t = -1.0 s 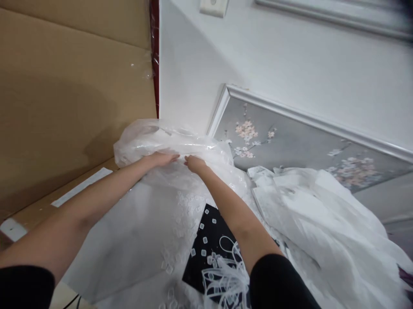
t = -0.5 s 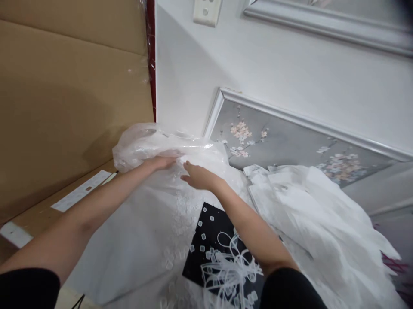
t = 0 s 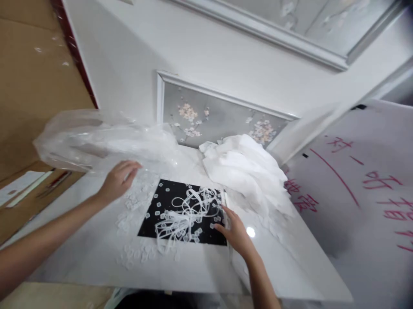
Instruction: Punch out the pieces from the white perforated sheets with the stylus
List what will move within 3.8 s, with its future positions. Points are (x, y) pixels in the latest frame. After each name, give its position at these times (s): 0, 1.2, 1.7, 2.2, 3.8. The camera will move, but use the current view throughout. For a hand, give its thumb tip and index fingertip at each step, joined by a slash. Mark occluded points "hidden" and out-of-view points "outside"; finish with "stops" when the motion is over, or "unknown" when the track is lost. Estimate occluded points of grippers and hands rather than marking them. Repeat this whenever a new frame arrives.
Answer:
tangle of white scrap strips: (185, 215) (291, 232) (290, 245) (285, 245) (285, 245)
white perforated sheets: hidden (254, 156) (253, 147) (276, 91) (201, 228)
left hand: (137, 171)/(146, 164) (254, 167)/(257, 158) (265, 138)/(261, 136) (339, 35)/(328, 22) (173, 210)/(175, 186)
right hand: (217, 222)/(221, 204) (305, 242)/(303, 221) (278, 268)/(289, 248) (282, 198)/(316, 185) (221, 176)/(216, 181)

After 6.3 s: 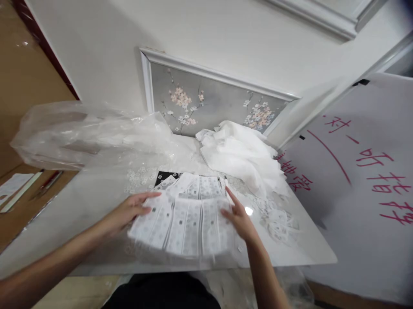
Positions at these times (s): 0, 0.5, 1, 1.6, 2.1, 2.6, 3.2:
clear plastic bag of white pieces: (94, 137) (94, 137) (94, 137) (108, 118) stops
white perforated sheets: (186, 219) (204, 166) (190, 219) stops
left hand: (154, 207)/(160, 192) (147, 156)/(153, 153) unknown
right hand: (223, 209)/(228, 188) (252, 165)/(249, 153) (236, 212)/(237, 201) (164, 201)/(170, 187) (167, 187)/(166, 176) (173, 181)/(172, 176) (167, 187)/(170, 176)

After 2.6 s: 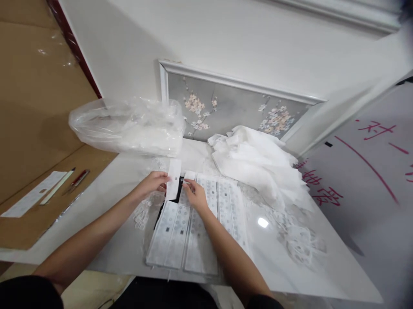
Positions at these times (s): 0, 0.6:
left hand: (173, 179)/(172, 182) (171, 188)/(177, 176)
right hand: (185, 185)/(184, 180) (178, 191)/(182, 180)

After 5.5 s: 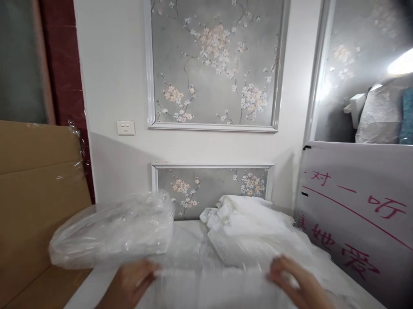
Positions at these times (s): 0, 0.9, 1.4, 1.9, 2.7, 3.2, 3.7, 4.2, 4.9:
white perforated sheets: (212, 290) outside outside outside outside stops
white stylus: hidden hidden hidden (259, 285) (182, 254) (179, 266) (178, 268) (179, 282) (181, 275)
left hand: (156, 260)/(162, 259) (137, 240)/(138, 239) (164, 277)/(162, 276) (161, 279)/(158, 277) (162, 277)/(161, 275) (162, 277)/(162, 270) stops
right hand: (266, 260)/(269, 270) (281, 241)/(285, 241) (234, 259)/(235, 260) (265, 299)/(266, 303) (190, 247)/(181, 250) (171, 266)/(169, 275) (169, 271)/(167, 275) (166, 279)/(163, 277) (169, 271)/(166, 264)

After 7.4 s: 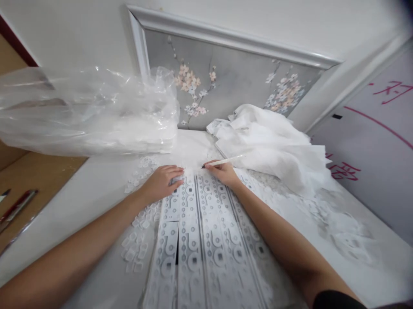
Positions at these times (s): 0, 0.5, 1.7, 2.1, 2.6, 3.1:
white stylus: (221, 161) (218, 162) (223, 159) (228, 161) (229, 163) (228, 178)
right hand: (206, 166)/(204, 167) (207, 167)/(207, 172) (213, 162)/(210, 164) (219, 166)/(216, 170) (220, 167)/(216, 170) (220, 174)/(214, 172)

